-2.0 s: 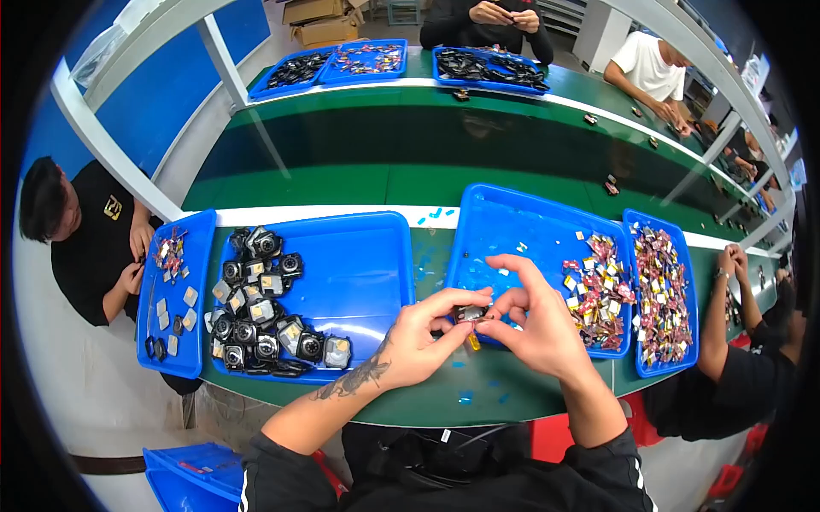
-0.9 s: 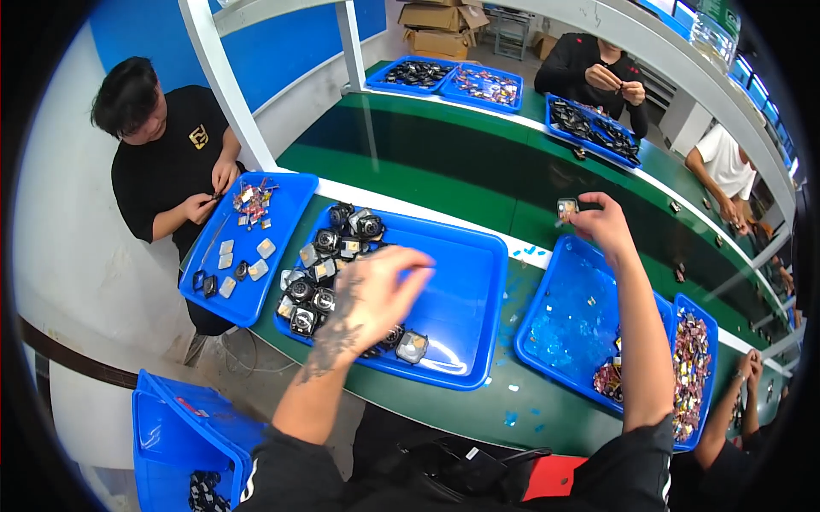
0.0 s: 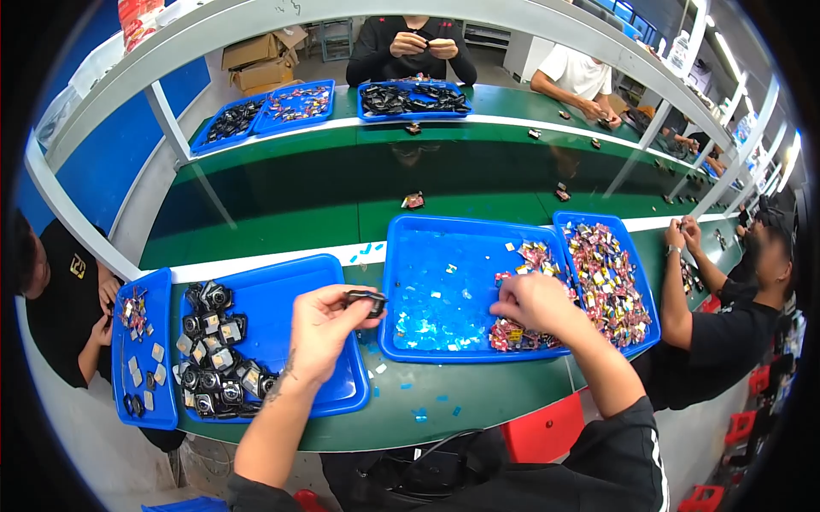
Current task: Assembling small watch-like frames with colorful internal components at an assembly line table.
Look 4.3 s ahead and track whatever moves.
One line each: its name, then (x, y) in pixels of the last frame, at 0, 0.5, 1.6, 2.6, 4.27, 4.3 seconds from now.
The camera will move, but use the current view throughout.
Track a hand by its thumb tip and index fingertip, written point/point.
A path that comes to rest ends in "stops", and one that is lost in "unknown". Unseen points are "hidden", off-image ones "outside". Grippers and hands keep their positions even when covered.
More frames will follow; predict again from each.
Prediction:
black watch frame: (366, 302) (358, 314) (380, 329) (378, 314) (370, 335) (370, 336)
colorful wired component with battery: hidden (495, 278) (418, 346) (404, 336) (420, 341) (420, 341)
left hand: (368, 300)/(374, 292) (373, 312)/(371, 287) (410, 337)/(416, 336) (398, 334)/(403, 290) (397, 346)/(406, 327) (399, 347)/(406, 330)
right hand: (500, 309)/(508, 302) (493, 287)/(491, 266) (428, 327)/(415, 313) (403, 324)/(405, 316) (430, 331)/(424, 322) (431, 329)/(426, 322)

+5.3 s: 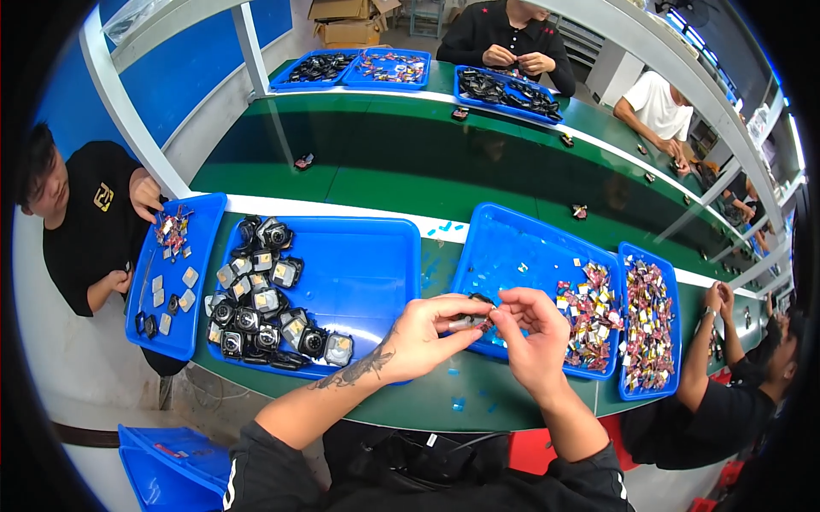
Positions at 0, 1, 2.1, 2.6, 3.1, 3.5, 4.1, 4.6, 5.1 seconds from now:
black watch frame: (477, 307) (453, 291) (434, 208) stops
black watch frame: hidden hidden (286, 269) (327, 240) (341, 247) (380, 265) (462, 254) (453, 272) (455, 285)
colorful wired component with battery: (471, 324) (464, 297) hidden hidden hidden hidden hidden hidden hidden
left hand: (476, 337)/(491, 310) (471, 300)/(456, 244) (171, 340)/(146, 297) (321, 241)/(309, 223) (267, 299)/(266, 294) (376, 255)/(393, 255) (469, 243)/(471, 251) (461, 273)/(472, 245) (476, 312)/(482, 294)
right hand: (494, 312)/(501, 296) (478, 299)/(482, 269) (301, 272)/(311, 255) (324, 236)/(329, 247) (349, 258)/(349, 248) (405, 283)/(396, 268) unknown

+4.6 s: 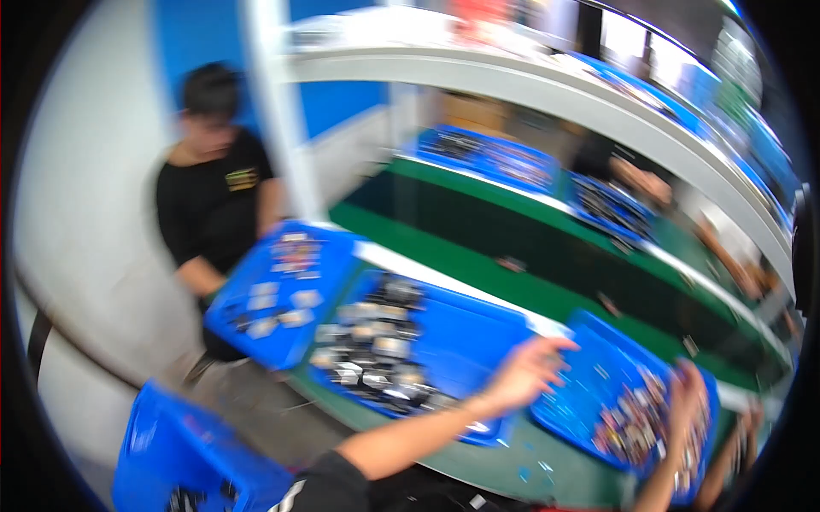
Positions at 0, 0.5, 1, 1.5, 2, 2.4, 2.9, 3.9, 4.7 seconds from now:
black watch frame: (553, 365) (555, 375) (569, 379) (546, 364) (570, 369) (526, 337) (560, 360) (574, 366) (570, 368)
colorful wired component with battery: hidden hidden hidden hidden (608, 386) (579, 395) (557, 389) (560, 391) (568, 388)
left hand: (561, 366)/(574, 346) (563, 400)/(573, 387) (577, 402)/(565, 402) (563, 382)/(561, 394) (577, 373)/(583, 363) (531, 339)/(541, 331) (555, 365)/(561, 348) (562, 379)/(573, 365) (557, 368)/(558, 358)
right hand: (676, 382)/(681, 369) (566, 390)/(567, 382) (590, 386)/(592, 386) (597, 382)/(597, 369) (622, 383)/(617, 390) (600, 381)/(598, 379) (562, 388)/(561, 380) (573, 377)/(581, 376) (565, 392)/(575, 384)

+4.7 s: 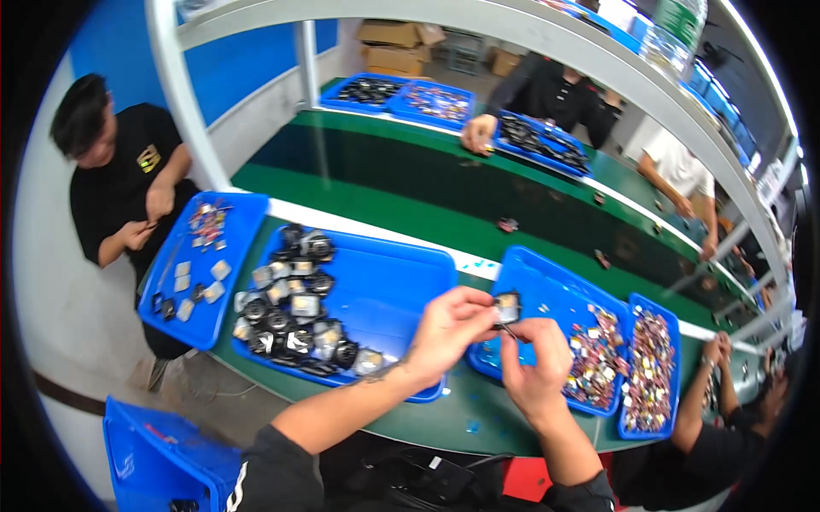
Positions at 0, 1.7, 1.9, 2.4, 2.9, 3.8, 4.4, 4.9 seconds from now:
black watch frame: (506, 308) (556, 319) (553, 318) (485, 333) (510, 231) (534, 247) stops
black watch frame: hidden hidden hidden hidden hidden (189, 224) (445, 296) (497, 309)
colorful wired component with battery: (507, 332) (503, 341) (502, 338) (521, 309) hidden hidden hidden hidden
left hand: (490, 310)/(492, 299) (505, 345)/(515, 313) (504, 343)/(514, 308) (519, 320)/(520, 287) (350, 309)/(342, 301) (183, 222)/(192, 217) (453, 303)/(457, 291) (500, 304)/(508, 295)
right hand: (504, 336)/(514, 327) (520, 340)/(549, 319) (518, 336)/(544, 311) (537, 314)/(547, 298) (524, 232)/(529, 218) (572, 354)/(571, 339) (580, 323)/(583, 317) (593, 324)/(593, 313)

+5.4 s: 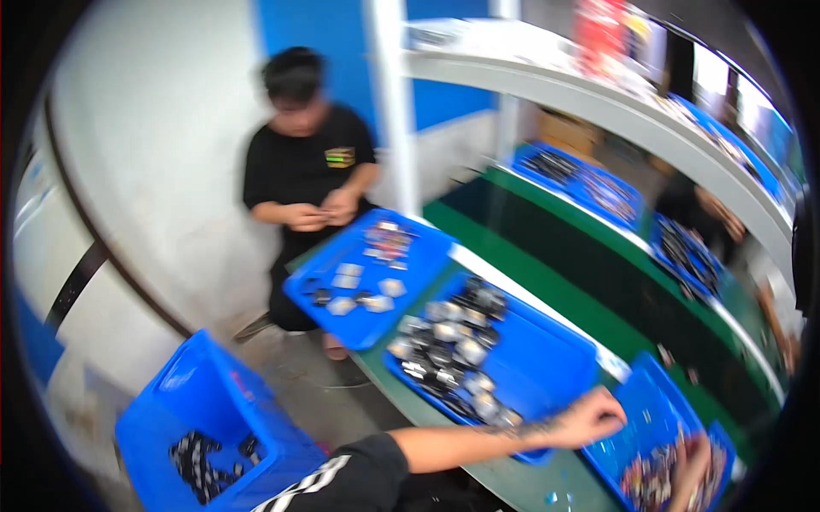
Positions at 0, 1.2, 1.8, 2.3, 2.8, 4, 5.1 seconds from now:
black watch frame: (607, 416) (587, 412) (597, 421) (597, 423) (606, 409) stops
colorful wired component with battery: hidden hidden hidden (585, 448) (595, 440) stops
left hand: (615, 426)/(619, 420) (596, 435)/(592, 430) (604, 432)/(602, 430) (599, 438)/(598, 439) (596, 415)/(611, 389) (593, 424)/(614, 403) (594, 426)/(614, 420)
right hand: (681, 442)/(688, 438) (622, 429)/(627, 427) (616, 444)/(619, 446) (605, 433)/(607, 420) (605, 431)/(610, 424) (607, 422)/(613, 420) (608, 437)/(608, 431)

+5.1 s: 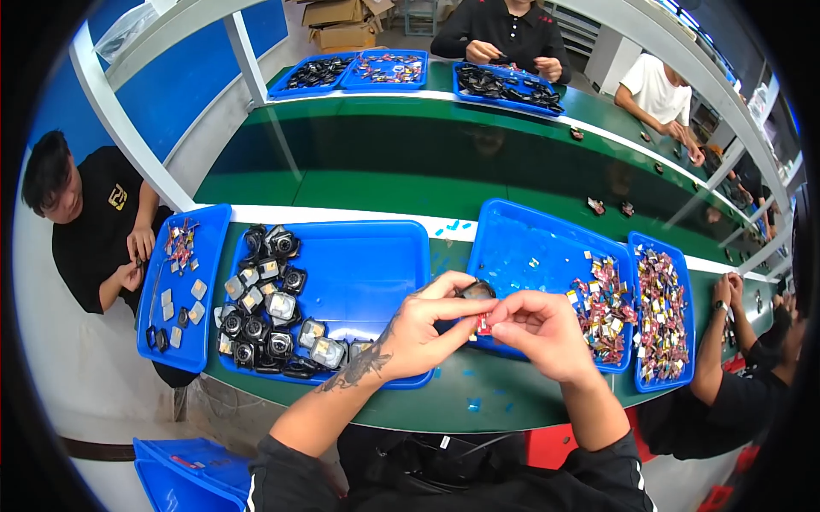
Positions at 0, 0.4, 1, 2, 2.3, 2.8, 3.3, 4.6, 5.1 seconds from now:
black watch frame: (475, 293) (474, 323) (482, 301) (482, 308) (441, 309) (455, 181) (520, 182) stops
black watch frame: hidden hidden hidden hidden hidden hidden (367, 266) (462, 298) (447, 302)
colorful wired component with battery: (483, 325) (491, 341) (486, 326) (484, 337) (480, 337) hidden hidden hidden hidden
colorful wired component with battery: hidden hidden hidden hidden hidden hidden hidden (531, 330) (475, 335)
left hand: (469, 317)/(491, 300) (478, 344)/(487, 335) (478, 327)/(491, 301) (480, 325)/(487, 288) (478, 323)/(481, 286) (317, 334)/(319, 312) (368, 255)/(363, 248) (487, 329)/(498, 304) (473, 319)/(471, 309)
right hand: (496, 323)/(492, 316) (501, 324)/(502, 330) (497, 318)/(512, 304) (488, 320)/(502, 295) (484, 321)/(492, 295) (473, 181)/(483, 182) (557, 186)/(558, 186) (535, 307)/(538, 307) (479, 330)/(481, 311)

